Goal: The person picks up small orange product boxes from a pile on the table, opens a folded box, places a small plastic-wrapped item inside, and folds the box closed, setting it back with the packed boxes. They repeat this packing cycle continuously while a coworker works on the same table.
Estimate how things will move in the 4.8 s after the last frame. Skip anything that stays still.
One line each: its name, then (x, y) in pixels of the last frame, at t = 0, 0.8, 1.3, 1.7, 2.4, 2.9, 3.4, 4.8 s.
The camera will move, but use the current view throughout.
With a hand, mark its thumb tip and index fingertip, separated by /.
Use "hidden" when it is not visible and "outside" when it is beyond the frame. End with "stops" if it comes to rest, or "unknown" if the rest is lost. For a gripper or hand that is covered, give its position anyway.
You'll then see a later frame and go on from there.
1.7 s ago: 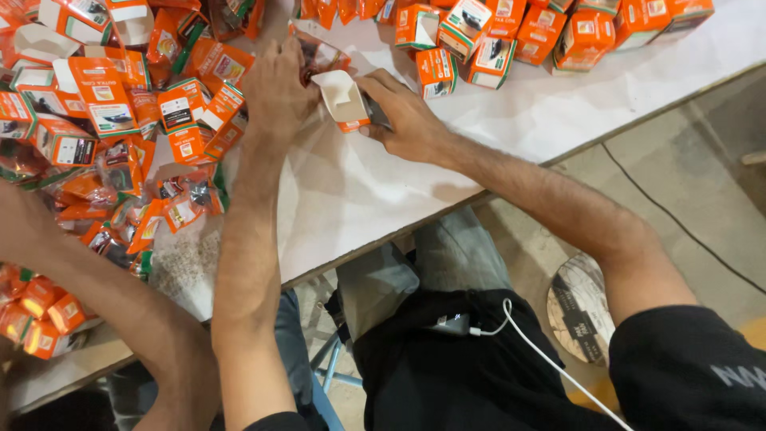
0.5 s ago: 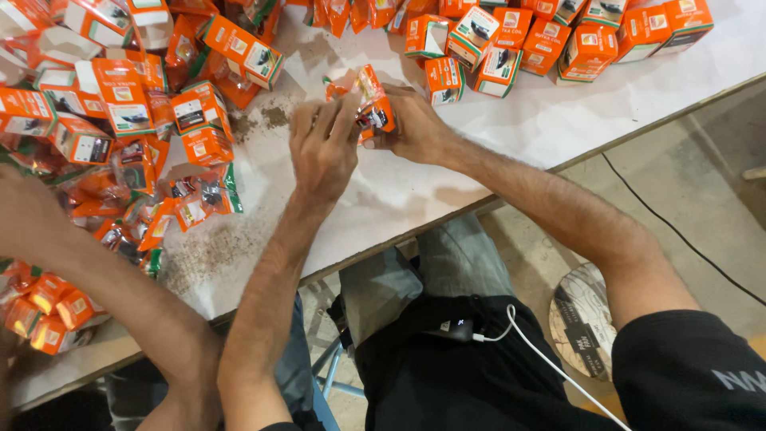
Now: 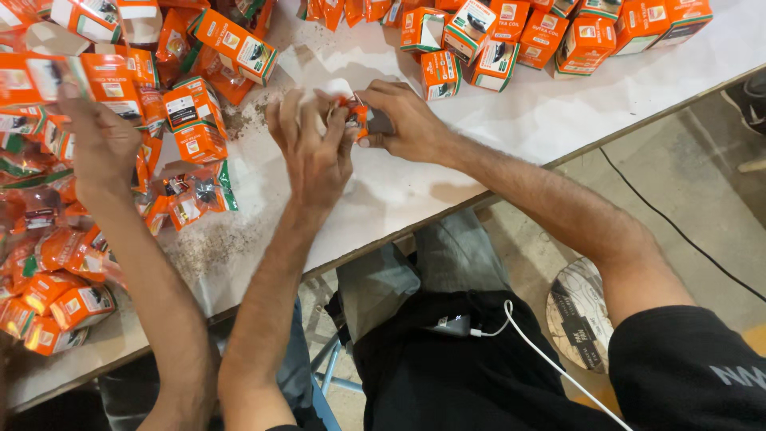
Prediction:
small orange product box: (236, 46) (236, 46) (236, 46) (236, 46) (236, 42) (368, 95) (384, 112) (367, 116)
orange plastic-wrapped item: (227, 81) (227, 81) (227, 81) (227, 81) (242, 68) (249, 61) (351, 110) (361, 116)
left hand: (351, 126)/(340, 109) (343, 127)/(343, 121) (344, 124)/(346, 98) (358, 132)/(353, 121) (259, 70)/(260, 12) (257, 85)/(219, 24) (351, 121)/(339, 103) (360, 106)/(357, 108)
right hand: (357, 147)/(351, 101) (382, 144)/(349, 105) (369, 150)/(368, 108) (368, 147)/(379, 102) (376, 85)/(386, 9) (371, 129)/(367, 68) (377, 145)/(376, 109) (376, 143)/(364, 103)

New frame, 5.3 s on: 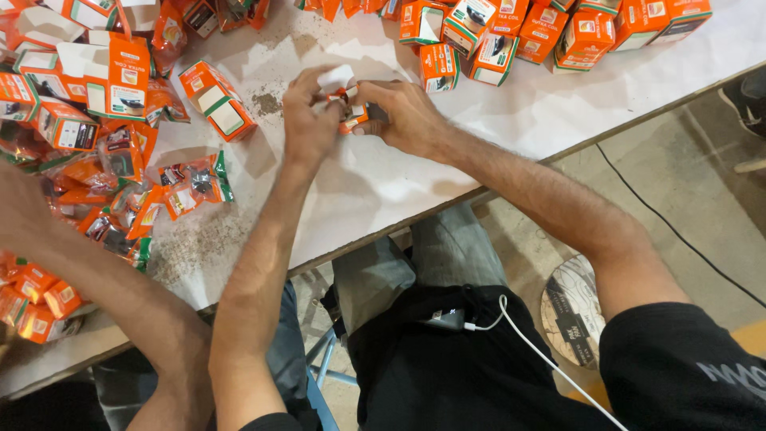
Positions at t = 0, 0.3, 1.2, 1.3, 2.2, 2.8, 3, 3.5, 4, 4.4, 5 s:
small orange product box: (348, 109) (353, 110) (410, 0) outside stops
small orange product box: hidden hidden (327, 25) (327, 28) (344, 82) (366, 105) (357, 102) (347, 100) (336, 104) (343, 107) (343, 102)
orange plastic-wrapped item: hidden hidden hidden hidden outside (339, 82) (336, 86) (329, 88) (328, 92) hidden hidden
left hand: (342, 101)/(346, 84) (350, 127)/(343, 102) (319, 69)/(317, 54) (334, 65)/(318, 35) (277, 7)/outside (348, 107)/(327, 76) (353, 112)/(341, 90) (344, 92)/(309, 62) (314, 103)/(330, 88) (331, 91)/(328, 89) (340, 113)/(335, 93)
right hand: (355, 135)/(357, 105) (353, 132)/(370, 90) (356, 90)/(381, 14) (359, 82)/(383, 14) (350, 116)/(344, 51) (355, 132)/(353, 91) (354, 130)/(347, 79) (357, 128)/(348, 78) (364, 128)/(342, 91) (364, 126)/(353, 91) (354, 124)/(354, 72)

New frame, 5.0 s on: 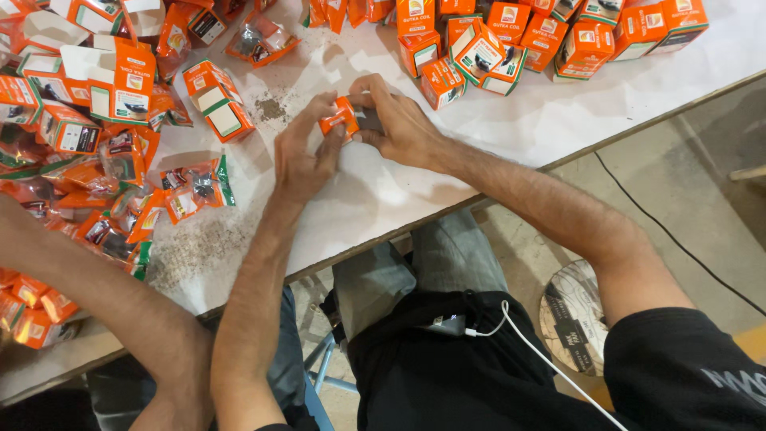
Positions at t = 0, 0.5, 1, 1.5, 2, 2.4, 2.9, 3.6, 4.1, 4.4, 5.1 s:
small orange product box: (343, 117) (350, 119) (342, 91) hidden hidden hidden hidden hidden hidden hidden hidden
small orange product box: (219, 102) (219, 102) (219, 102) (312, 58) (345, 74) (338, 105) (341, 109) (346, 117) (332, 117) stops
orange plastic-wrapped item: (261, 40) (261, 40) (261, 40) (261, 40) (277, 49) (288, 54) (278, 85) (332, 109) (326, 111) (333, 112) hidden
left hand: (341, 128)/(336, 110) (346, 140)/(339, 132) (322, 135)/(305, 114) (326, 121)/(294, 85) (268, 41)/outside (310, 71)/(296, 48) (301, 94)/(281, 89) (337, 120)/(332, 109) (327, 111)/(312, 110) (311, 110)/(319, 107) (334, 128)/(331, 111)
right hand: (354, 137)/(355, 90) (355, 139)/(342, 115) (349, 99)/(334, 60) (325, 105)/(315, 80) (338, 88)/(351, 47) (348, 135)/(343, 89) (351, 139)/(342, 99) (346, 143)/(335, 96) (351, 139)/(333, 104) (352, 140)/(336, 108) (343, 138)/(349, 98)

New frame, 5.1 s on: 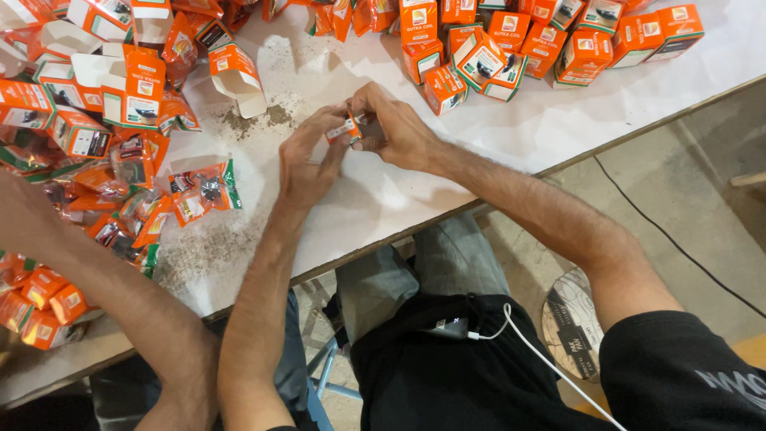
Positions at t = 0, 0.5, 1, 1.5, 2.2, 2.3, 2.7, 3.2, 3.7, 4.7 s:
small orange product box: hidden hidden (187, 63) (361, 80) (339, 104) (339, 109) (362, 115) (358, 116) (338, 117) (345, 119)
orange plastic-wrapped item: (178, 50) (178, 50) (178, 50) (178, 50) (249, 90) (255, 94) (327, 114) (347, 114) (339, 113) hidden
left hand: (344, 136)/(341, 121) (343, 144)/(346, 128) (276, 78)/(208, 52) (340, 112)/(356, 55) (252, 116)/(242, 73) (256, 114)/(240, 81) (335, 127)/(312, 102) (346, 118)/(341, 109) (333, 102)/(330, 98) (342, 137)/(340, 113)
right hand: (353, 146)/(359, 107) (356, 148)/(355, 130) (366, 59)/(380, 0) (345, 96)/(356, 39) (339, 133)/(340, 92) (341, 143)/(340, 97) (349, 144)/(350, 107) (349, 146)/(341, 103) (350, 145)/(345, 83) (346, 142)/(356, 97)

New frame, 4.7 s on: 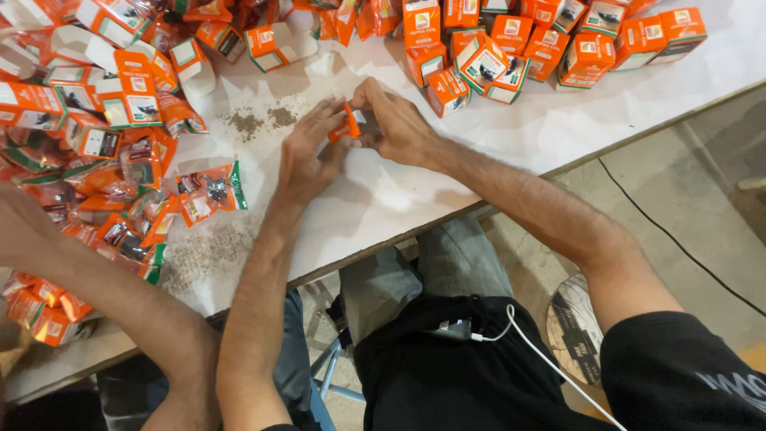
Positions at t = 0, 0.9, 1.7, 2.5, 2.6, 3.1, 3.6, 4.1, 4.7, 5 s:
small orange product box: (276, 46) (282, 41) (363, 81) (359, 117) (356, 118) (340, 118) (334, 116) (338, 123) (341, 119) (347, 120)
orange plastic-wrapped item: hidden hidden (342, 57) (338, 113) (337, 114) (334, 113) (334, 119) hidden hidden hidden
left hand: (347, 140)/(345, 116) (286, 56)/outside (338, 59)/(340, 30) (349, 132)/(332, 102) (341, 133)/(333, 106) (337, 107)/(301, 86) (315, 108)/(326, 103) (321, 116)/(322, 103) (333, 128)/(330, 115) (330, 131)/(328, 121)
right hand: (351, 144)/(360, 100) (356, 82)/(368, 22) (359, 105)/(369, 56) (355, 141)/(340, 93) (350, 140)/(337, 92) (349, 139)/(349, 90) (355, 138)/(336, 105) (353, 138)/(343, 108) (347, 137)/(345, 94) (342, 142)/(343, 99)

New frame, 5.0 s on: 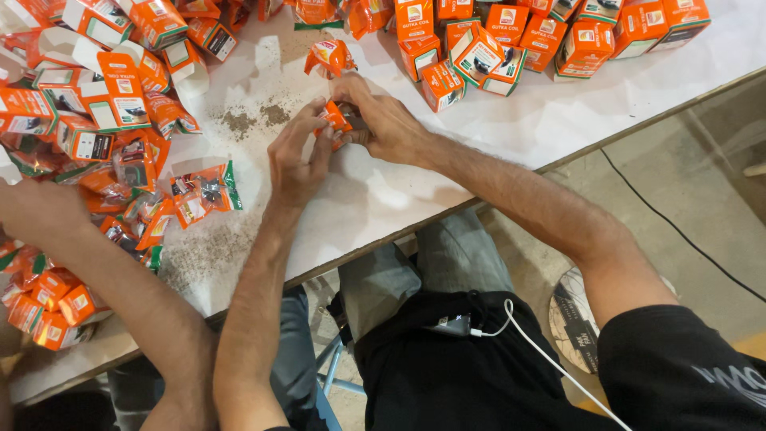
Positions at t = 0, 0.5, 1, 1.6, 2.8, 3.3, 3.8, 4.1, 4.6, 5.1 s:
small orange product box: (183, 66) (183, 66) (183, 66) hidden (355, 124) (355, 121) (336, 127) (333, 127) (340, 125) (343, 127)
orange plastic-wrapped item: (329, 57) (329, 57) (329, 57) (329, 57) (312, 119) (340, 121) (332, 126) (326, 127) hidden hidden
left hand: (324, 129)/(322, 119) (326, 129)/(323, 122) (339, 148)/(335, 138) (207, 81)/(190, 61) (306, 134)/(299, 129) (340, 122)/(336, 115) (324, 107)/(321, 107) (308, 117)/(316, 119) (345, 144)/(339, 119) (336, 138)/(332, 128)
right hand: (337, 139)/(336, 96) (337, 141)/(334, 99) (342, 147)/(324, 92) (351, 53)/(365, 1) (351, 153)/(343, 113) (347, 153)/(335, 101) (353, 147)/(331, 104) (362, 142)/(327, 111) (349, 145)/(349, 107) (350, 145)/(350, 105)

